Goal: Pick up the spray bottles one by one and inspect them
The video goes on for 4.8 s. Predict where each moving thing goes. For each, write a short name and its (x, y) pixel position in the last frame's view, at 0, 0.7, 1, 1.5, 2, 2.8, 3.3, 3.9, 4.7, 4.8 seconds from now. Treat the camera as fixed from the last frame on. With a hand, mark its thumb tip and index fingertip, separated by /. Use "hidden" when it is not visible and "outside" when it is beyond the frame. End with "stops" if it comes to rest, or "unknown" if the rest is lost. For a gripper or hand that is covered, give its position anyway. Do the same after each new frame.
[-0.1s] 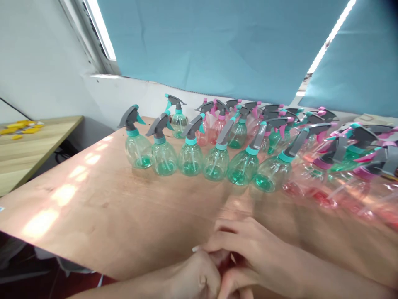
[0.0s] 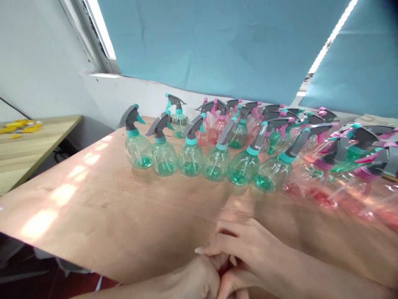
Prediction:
green spray bottle with grey sprayer: (191, 150) (191, 150) (191, 150) (191, 152) (190, 173) (221, 226) (227, 220) (226, 217) (219, 211) (220, 211)
left hand: outside (206, 217)/(212, 212) (185, 199)/(192, 192) (170, 214)/(170, 229) (166, 204)/(164, 201) (248, 212)/(253, 193) (240, 210)/(255, 183) (237, 205)/(247, 176) (230, 197)/(229, 177) (234, 198)/(231, 176)
right hand: outside/(198, 263) (190, 213)/(184, 191) (187, 161)/(195, 141) (182, 152)/(195, 135) (180, 176)/(194, 160) (226, 264)/(228, 217) (247, 228)/(243, 213) (238, 257)/(227, 214) (240, 251)/(228, 214) (240, 250)/(228, 214)

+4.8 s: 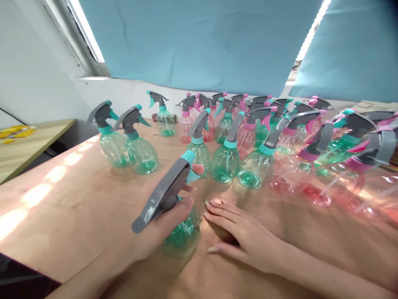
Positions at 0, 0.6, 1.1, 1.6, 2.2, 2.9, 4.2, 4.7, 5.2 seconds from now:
green spray bottle with grey sprayer: (178, 212) (188, 205) (188, 204) (189, 204) (189, 203) (183, 204) (189, 208) stops
left hand: (191, 196)/(194, 173) (205, 192)/(214, 167) (204, 192)/(212, 170) (204, 191)/(213, 173) (203, 191)/(209, 172) (195, 194)/(207, 175) (206, 195)/(219, 176) (207, 200)/(222, 174) (206, 194)/(216, 178)
right hand: (211, 255)/(204, 215) (212, 244)/(207, 214) (213, 241)/(208, 213) (214, 242)/(208, 214) (215, 239)/(208, 214) stops

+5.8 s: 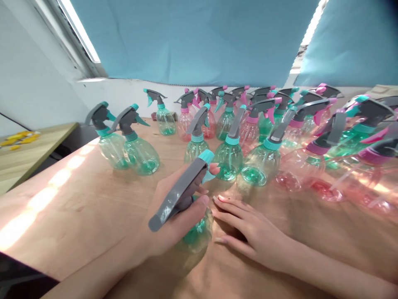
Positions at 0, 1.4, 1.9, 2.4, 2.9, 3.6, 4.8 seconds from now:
green spray bottle with grey sprayer: (190, 209) (182, 218) (186, 209) (186, 209) (186, 209) (186, 209) (184, 215)
left hand: (206, 192)/(210, 175) (199, 202)/(209, 195) (200, 194)/(206, 171) (202, 195)/(208, 172) (202, 193)/(209, 173) (199, 195)/(205, 173) (195, 198)/(206, 194)

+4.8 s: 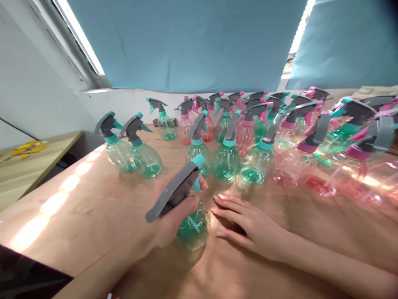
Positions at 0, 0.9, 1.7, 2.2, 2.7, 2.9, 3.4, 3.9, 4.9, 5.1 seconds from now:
green spray bottle with grey sprayer: (187, 209) (191, 203) (191, 204) (190, 204) (191, 204) (191, 203) (187, 205) (189, 204) (166, 173) (166, 164)
left hand: (197, 194)/(206, 190) (204, 190)/(211, 169) (204, 191)/(215, 176) (203, 191)/(216, 174) (204, 191)/(212, 172) (202, 190)/(210, 176) (197, 190)/(204, 180) (202, 184)/(204, 178) (135, 207)/(139, 189) (136, 206)/(142, 189)
right hand: (220, 236)/(212, 211) (221, 235)/(211, 212) (220, 235)/(211, 212) (220, 233)/(212, 212) (221, 238)/(212, 215) (222, 242)/(212, 218) (235, 241)/(229, 227) (225, 230)/(220, 204) (158, 188)/(170, 165) (159, 176)/(171, 149)

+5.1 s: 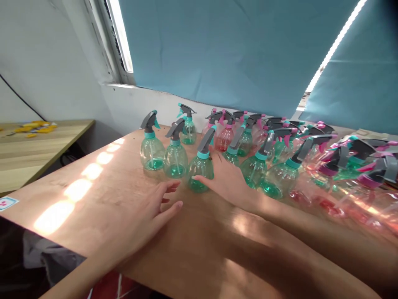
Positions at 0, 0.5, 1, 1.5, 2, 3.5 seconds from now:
green spray bottle with grey sprayer: (202, 164) (202, 157) (201, 155) (202, 151) stops
green spray bottle with grey sprayer: (231, 154) (231, 154) (231, 154) (231, 154) (230, 158) (270, 217)
left hand: (181, 199)/(179, 185) (184, 184)/(184, 178) (188, 178)/(186, 173) (190, 180)/(188, 175) (207, 200)/(206, 195) (293, 200)/(291, 184)
right hand: (196, 175)/(207, 151) (197, 167)/(211, 147) (197, 166)/(211, 142) (209, 172)/(214, 154) (233, 161)/(241, 146) (269, 253)/(262, 211)

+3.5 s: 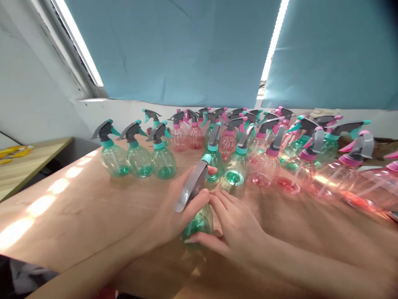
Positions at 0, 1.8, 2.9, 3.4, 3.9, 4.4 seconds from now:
green spray bottle with grey sprayer: (197, 206) (188, 197) (191, 195) (191, 195) (191, 194) (188, 196)
left hand: (208, 188)/(214, 173) (198, 185)/(205, 185) (201, 186)/(205, 171) (201, 186)/(206, 170) (202, 184)/(208, 171) (195, 189)/(205, 182)
right hand: (190, 238)/(198, 202) (232, 235)/(220, 205) (231, 231)/(221, 206) stops

